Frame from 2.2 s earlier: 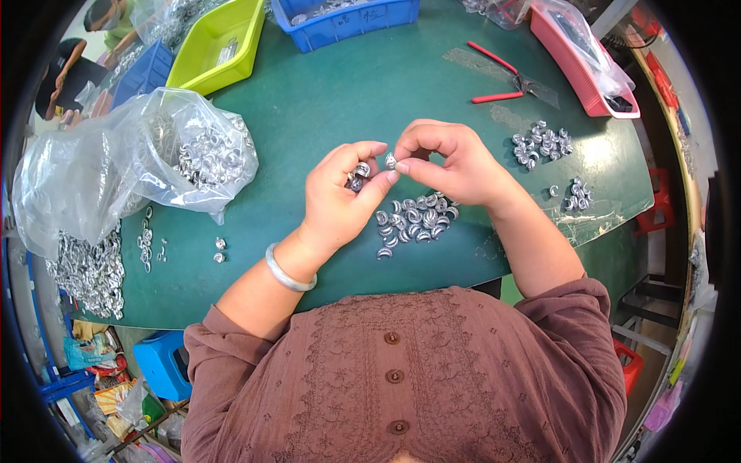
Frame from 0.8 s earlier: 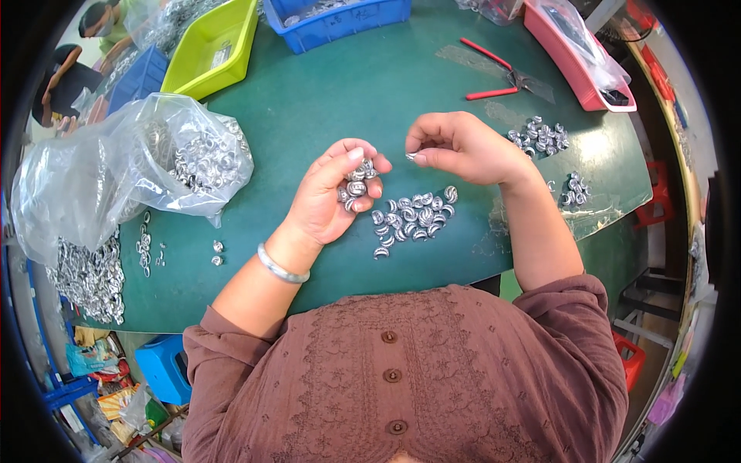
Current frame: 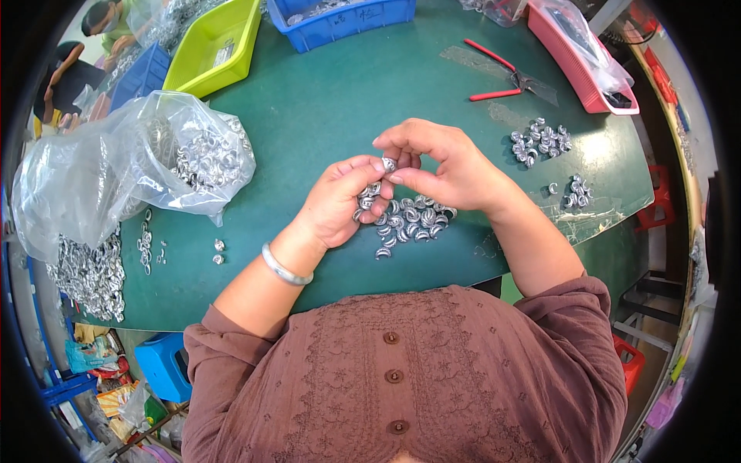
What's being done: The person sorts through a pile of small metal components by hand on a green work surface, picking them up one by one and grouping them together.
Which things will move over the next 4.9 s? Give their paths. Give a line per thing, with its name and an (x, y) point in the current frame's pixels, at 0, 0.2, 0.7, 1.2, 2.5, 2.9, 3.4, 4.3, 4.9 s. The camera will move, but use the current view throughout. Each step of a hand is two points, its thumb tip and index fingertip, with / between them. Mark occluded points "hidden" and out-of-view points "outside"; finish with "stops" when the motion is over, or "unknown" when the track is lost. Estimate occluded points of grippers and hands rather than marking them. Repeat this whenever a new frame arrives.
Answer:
handful of silver metal parts: (367, 198) (366, 196) (364, 201) (349, 176) (367, 198) (366, 192) (363, 184) hidden hidden
left hand: (380, 160)/(389, 175) (379, 168)/(392, 176) (380, 170)/(391, 183) (380, 168)/(384, 147) (377, 156)/(393, 176) (371, 148)/(390, 176) (367, 144)/(382, 162) (222, 147)/(232, 124) (154, 78)/(177, 99)
right hand: (399, 175)/(383, 146) (400, 178)/(383, 154) (400, 181)/(393, 167) (397, 161)/(398, 155) (395, 155)/(393, 161) (396, 155)/(397, 167) (397, 162)/(394, 155) (403, 166)/(398, 158) (404, 245)/(385, 232)

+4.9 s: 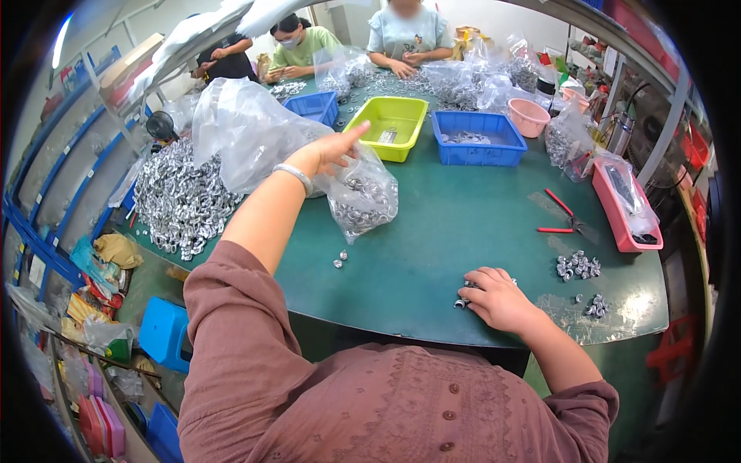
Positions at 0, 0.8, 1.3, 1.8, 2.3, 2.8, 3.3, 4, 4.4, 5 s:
small silver metal cap: hidden hidden hidden hidden hidden hidden (468, 272) (479, 240) (481, 240) (486, 241)
left hand: (366, 124)/(358, 147) (375, 121)/(375, 137) (441, 261)/(429, 248) (461, 297)/(462, 286) (477, 284)/(476, 280) (469, 289)/(463, 281) (465, 279)/(463, 268) (480, 239)/(487, 231) (479, 239)/(483, 235) (482, 242)/(489, 240)
right hand: (471, 309)/(463, 295) (467, 318)/(466, 289) (484, 304)/(481, 286) (482, 302)/(480, 283) (486, 292)/(482, 279) (483, 284)/(481, 280) (483, 282)/(481, 276) (493, 245)/(492, 239) stops

